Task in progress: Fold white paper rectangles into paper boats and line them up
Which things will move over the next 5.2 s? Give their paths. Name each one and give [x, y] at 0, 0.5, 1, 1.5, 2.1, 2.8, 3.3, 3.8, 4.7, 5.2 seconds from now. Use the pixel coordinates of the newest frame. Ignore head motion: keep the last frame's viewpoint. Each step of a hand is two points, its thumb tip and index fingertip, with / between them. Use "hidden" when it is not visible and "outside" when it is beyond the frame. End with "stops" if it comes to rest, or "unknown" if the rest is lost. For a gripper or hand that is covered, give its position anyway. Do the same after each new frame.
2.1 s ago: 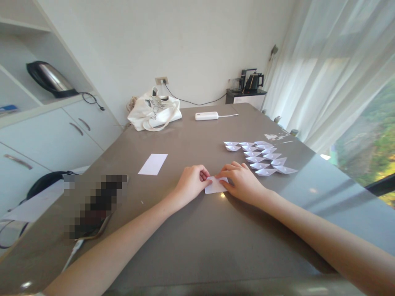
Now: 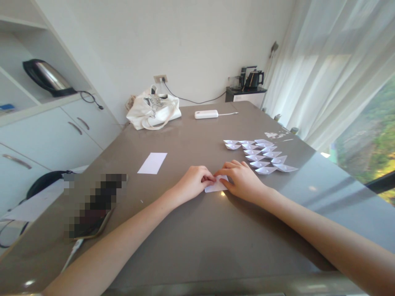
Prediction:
left hand: [213, 183]/[217, 183] [212, 182]/[218, 183] [212, 183]/[213, 183] [210, 182]/[212, 184] [205, 187]/[205, 192] [214, 183]/[214, 181] stops
right hand: [222, 178]/[217, 179] [223, 179]/[217, 179] [224, 180]/[216, 181] [223, 179]/[216, 180] [224, 180]/[216, 180] [222, 176]/[227, 176] [222, 177]/[223, 178] [220, 182]/[220, 188] stops

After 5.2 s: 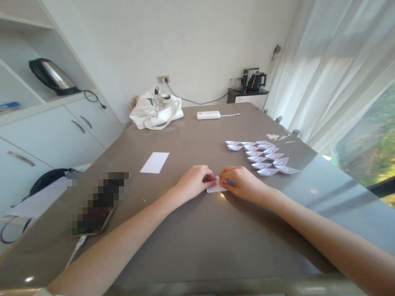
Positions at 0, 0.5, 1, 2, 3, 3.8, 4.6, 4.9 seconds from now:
left hand: [216, 183]/[215, 183] [216, 183]/[217, 187] [215, 183]/[216, 184] [215, 183]/[216, 184] [219, 192]/[218, 186] [209, 190]/[221, 186] [209, 187]/[221, 188] [213, 190]/[216, 184]

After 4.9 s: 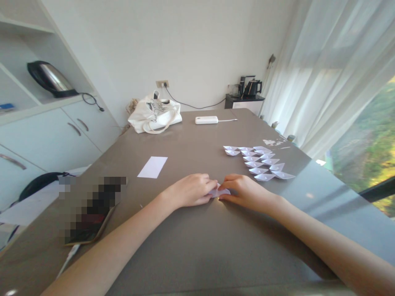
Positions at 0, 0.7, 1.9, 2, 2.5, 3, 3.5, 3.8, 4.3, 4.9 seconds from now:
white paper being folded: [218, 192] [217, 192] [217, 190] [217, 190] [217, 190] [219, 189] [219, 185] stops
left hand: [211, 196]/[214, 190] [214, 189]/[214, 190] [203, 195]/[206, 193] [205, 194]/[206, 194] [215, 191]/[215, 182] [216, 189]/[218, 183] [216, 185]/[216, 190] [215, 184]/[213, 186] [215, 185]/[213, 184] [203, 186]/[210, 192]
right hand: [221, 195]/[219, 194] [223, 187]/[223, 190] [238, 187]/[230, 191] [238, 188]/[230, 193] [225, 187]/[222, 182] [226, 188]/[222, 185] [226, 186]/[225, 191] [225, 186]/[224, 183] [227, 185]/[223, 184] [243, 185]/[229, 189]

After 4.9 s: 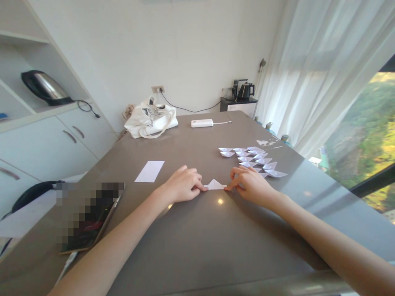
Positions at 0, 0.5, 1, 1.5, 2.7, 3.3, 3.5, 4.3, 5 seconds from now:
white paper being folded: [215, 185] [218, 185] [221, 186] [220, 182] [220, 183] [219, 184] [222, 184] [225, 186] [219, 177]
left hand: [199, 188]/[206, 193] [201, 187]/[205, 191] [217, 189]/[215, 193] [216, 187]/[217, 187] [222, 188]/[219, 186] [222, 186]/[219, 183] [223, 188]/[220, 182] [223, 190]/[224, 183] [223, 185]/[221, 184]
right hand: [237, 184]/[224, 190] [238, 186]/[228, 191] [243, 183]/[235, 191] [225, 185]/[230, 189] [220, 185]/[222, 179] [219, 186]/[221, 177] [221, 186]/[223, 176] [223, 186]/[231, 174] [222, 181]/[218, 183]

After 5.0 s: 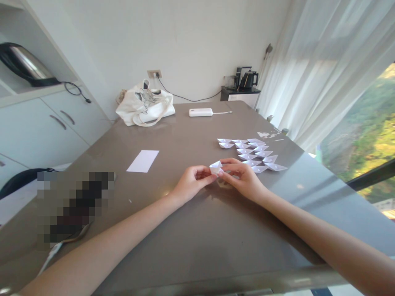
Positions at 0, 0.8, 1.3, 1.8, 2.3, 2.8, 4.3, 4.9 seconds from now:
white paper being folded: [216, 169] [216, 172] [216, 174] [218, 173] [218, 179] [217, 177] [213, 170] [217, 177]
left hand: [220, 177]/[218, 176] [215, 170]/[218, 176] [217, 176]/[219, 172] [215, 176]/[216, 177] [217, 175]/[217, 174] [218, 173]/[217, 177] [213, 176]/[218, 167] [215, 177]/[214, 175]
right hand: [219, 173]/[215, 175] [218, 177]/[214, 179] [218, 176]/[216, 181] [216, 176]/[216, 180] [217, 177]/[220, 178] [220, 173]/[218, 173] [219, 173]/[223, 177] [218, 173]/[219, 173]

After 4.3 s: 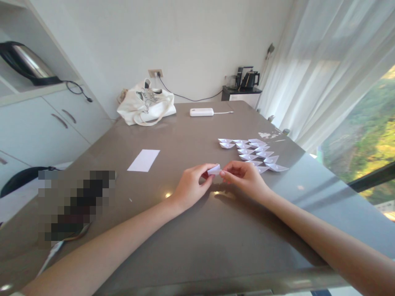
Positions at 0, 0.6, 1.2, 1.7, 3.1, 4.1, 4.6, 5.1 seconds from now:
white paper being folded: [214, 170] [218, 177] [218, 182] [219, 181] [217, 179] [216, 170] [218, 170] [218, 174]
left hand: [214, 176]/[219, 167] [216, 177]/[215, 175] [214, 179]/[214, 181] [215, 178]/[216, 180] [218, 172]/[216, 176] [220, 172]/[213, 180] [220, 174]/[219, 176] [220, 174]/[217, 181]
right hand: [220, 173]/[224, 177] [219, 173]/[220, 173] [216, 181]/[218, 179] [217, 176]/[217, 176] [217, 176]/[221, 185] [216, 179]/[220, 185] [218, 180]/[220, 187] [215, 180]/[222, 190]

